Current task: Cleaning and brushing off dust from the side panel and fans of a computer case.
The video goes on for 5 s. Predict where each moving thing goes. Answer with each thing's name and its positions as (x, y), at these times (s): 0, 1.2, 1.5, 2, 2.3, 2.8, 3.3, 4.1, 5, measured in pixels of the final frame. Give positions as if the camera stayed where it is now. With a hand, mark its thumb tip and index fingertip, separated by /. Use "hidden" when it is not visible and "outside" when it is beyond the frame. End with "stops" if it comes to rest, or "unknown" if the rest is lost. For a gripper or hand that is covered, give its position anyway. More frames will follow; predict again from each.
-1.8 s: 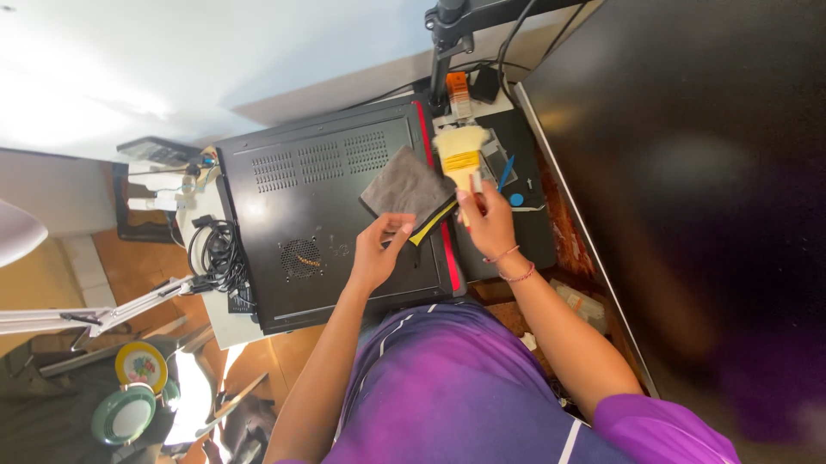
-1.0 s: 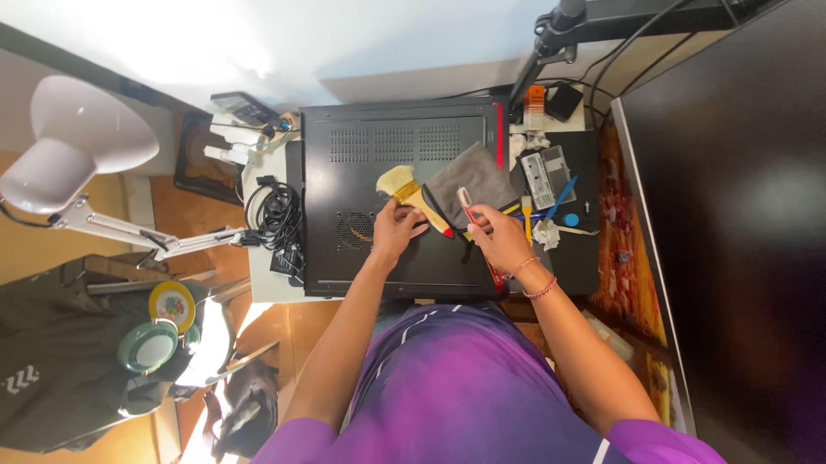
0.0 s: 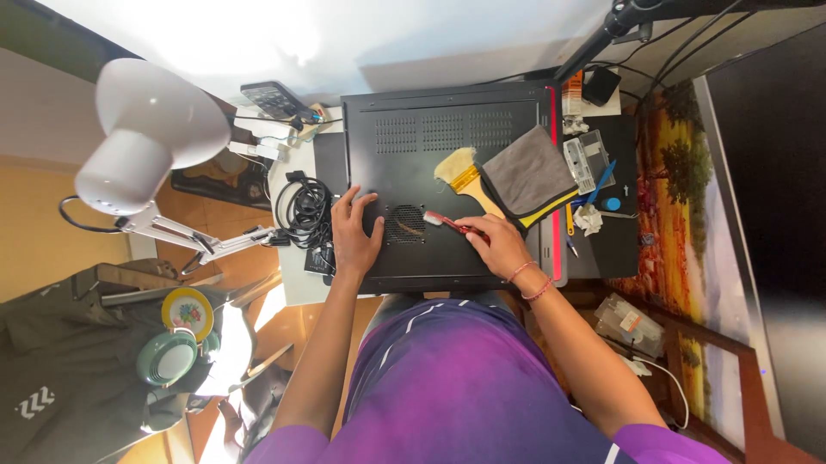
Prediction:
red toothbrush: (454, 226) (389, 218) (405, 218) (412, 218) (408, 223) (414, 225) (411, 232) (427, 236) (409, 236)
black computer case side panel: (445, 187) (419, 188) (410, 189) stops
left hand: (380, 219)/(372, 197) (357, 243)/(332, 189) stops
right hand: (469, 235)/(459, 223) (405, 224)/(389, 214) (418, 225)/(408, 215) (426, 222)/(414, 216) (424, 226)/(411, 219) (429, 232)/(415, 223) (427, 238)/(414, 230) (443, 243)/(430, 231) (424, 244)/(409, 236)

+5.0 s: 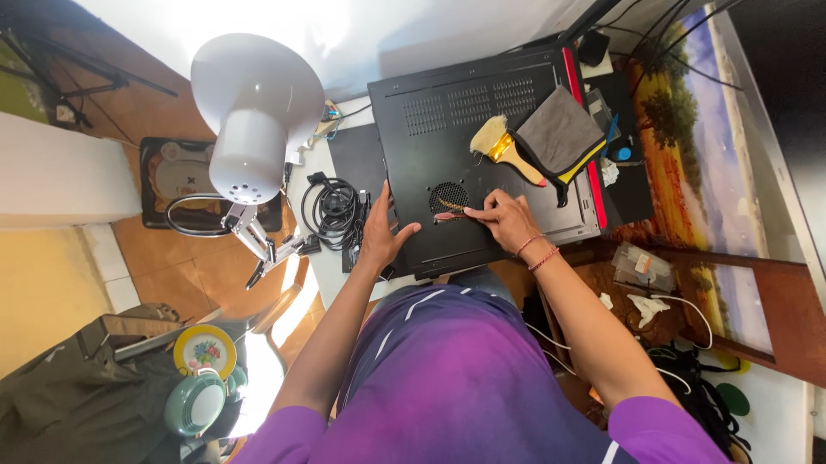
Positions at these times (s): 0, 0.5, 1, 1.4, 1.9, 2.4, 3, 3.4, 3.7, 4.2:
red toothbrush: (465, 214) (478, 210) (478, 210) (468, 207) (468, 202) (469, 201) (466, 200) (462, 189) (455, 190) (467, 191)
right hand: (481, 219)/(465, 214) (494, 215)/(482, 208) (493, 214)/(479, 204) (487, 213)/(468, 206) (486, 208)/(470, 200) (484, 207)/(469, 197) (482, 202)/(466, 198) (476, 197)/(464, 188) (469, 195)/(455, 189) (481, 200)/(466, 192)

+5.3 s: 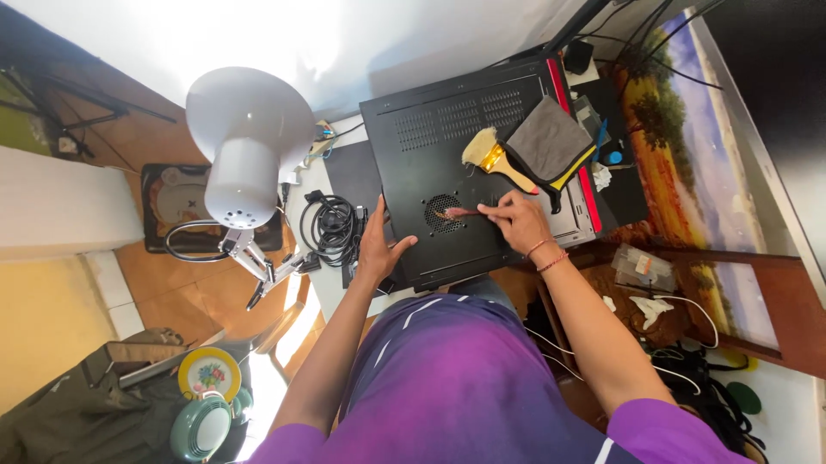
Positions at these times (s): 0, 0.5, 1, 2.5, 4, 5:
wooden paintbrush with pale bristles: (494, 159) (494, 159) (494, 159) (494, 159) (487, 137) (487, 139)
red toothbrush: (475, 211) (480, 221) (481, 224) (531, 190) (516, 120) (568, 142)
grey and yellow cleaning cloth: (550, 142) (550, 142) (550, 142) (550, 142) (531, 97) (533, 107)
left hand: (416, 240)/(381, 192) (418, 239)/(381, 192) (418, 238)/(382, 192) (415, 238)/(381, 193) (413, 235)/(386, 225) (398, 219)/(385, 211)
right hand: (493, 218)/(480, 208) (495, 227)/(482, 219) (497, 227)/(482, 221) (541, 202)/(538, 187) (524, 150)/(529, 114) (557, 171)/(572, 145)

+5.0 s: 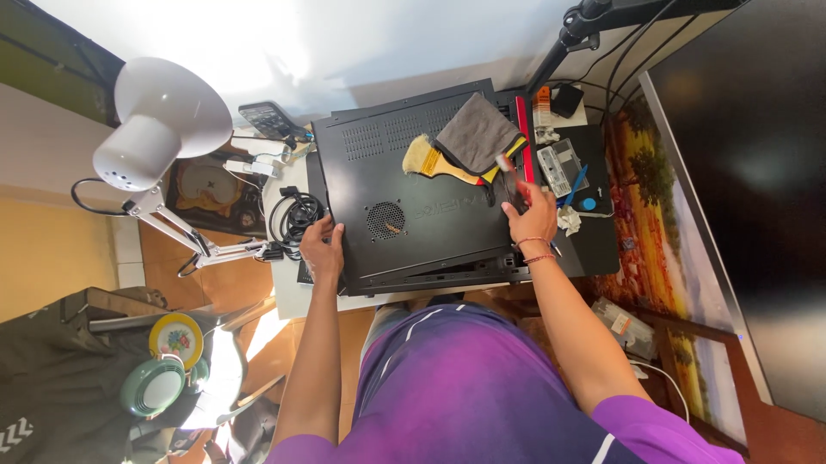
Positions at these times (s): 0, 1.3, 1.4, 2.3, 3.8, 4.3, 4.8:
red toothbrush: (516, 182) (392, 218) (390, 222) (388, 227) (391, 236) (398, 238) (405, 243)
right hand: (504, 208)/(521, 185) (407, 227)/(401, 219) (405, 227)/(399, 221) (402, 236)/(395, 228) (408, 245)/(400, 236) (416, 247)/(410, 238) (425, 251)/(418, 242)

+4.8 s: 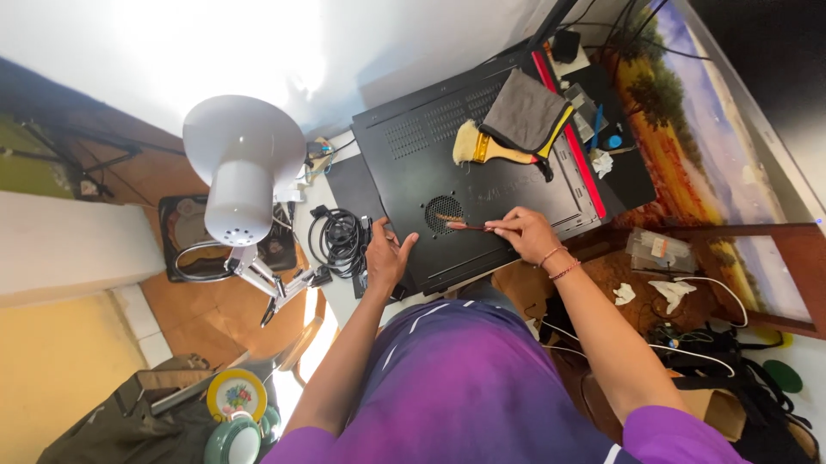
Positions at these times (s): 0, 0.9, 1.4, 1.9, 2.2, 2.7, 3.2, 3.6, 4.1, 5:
red toothbrush: (478, 228) (469, 219) (485, 199) (479, 195) (493, 188) (506, 176) (512, 184) (523, 181) (518, 189) (493, 196)
left hand: (415, 235)/(387, 219) (414, 236)/(386, 220) (416, 236)/(388, 220) (416, 235)/(388, 220) (416, 235)/(389, 219) (412, 236)/(384, 221) (454, 226)/(429, 197) (483, 219)/(450, 193) stops
right hand: (499, 231)/(489, 224) (487, 217)/(478, 214) (503, 200)/(496, 193) (497, 199)/(490, 193) (510, 193)/(504, 185) (518, 182)/(517, 177) (528, 184)/(523, 178) (538, 181)/(542, 173) (536, 187)/(526, 183) (509, 193)/(502, 189)

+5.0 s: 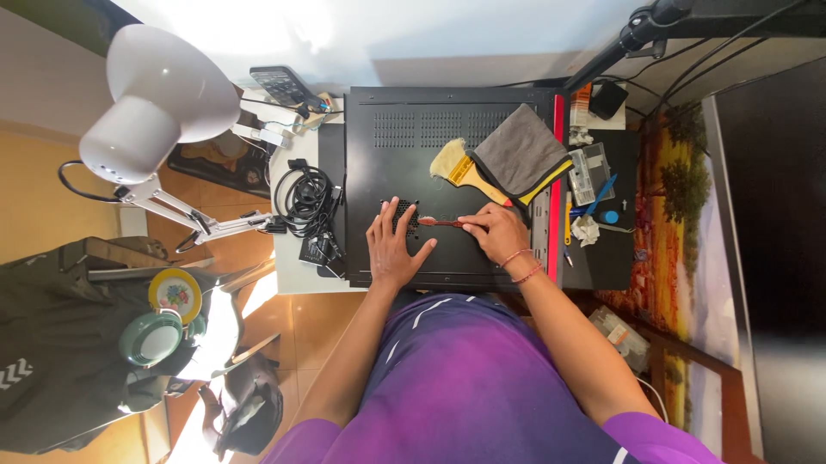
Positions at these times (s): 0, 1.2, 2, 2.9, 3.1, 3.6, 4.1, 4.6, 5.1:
red toothbrush: (450, 223) (474, 227) (493, 233) (475, 225) (460, 225) (434, 225) (442, 225) (454, 223) (466, 225)
left hand: (433, 241)/(411, 205) (402, 243)/(398, 207) (400, 239)/(401, 208) (403, 240)/(403, 208) (404, 239)/(403, 208) (404, 239)/(399, 205) (405, 240)/(403, 207) (405, 240)/(403, 208) (421, 237)/(421, 203)
right hand: (466, 226)/(461, 220) (488, 237)/(489, 227) (507, 246)/(508, 235) (488, 236)/(489, 229) (474, 236)/(474, 228) (449, 233)/(447, 226) (458, 234)/(456, 227) (469, 234)/(469, 226) (481, 236)/(482, 227)

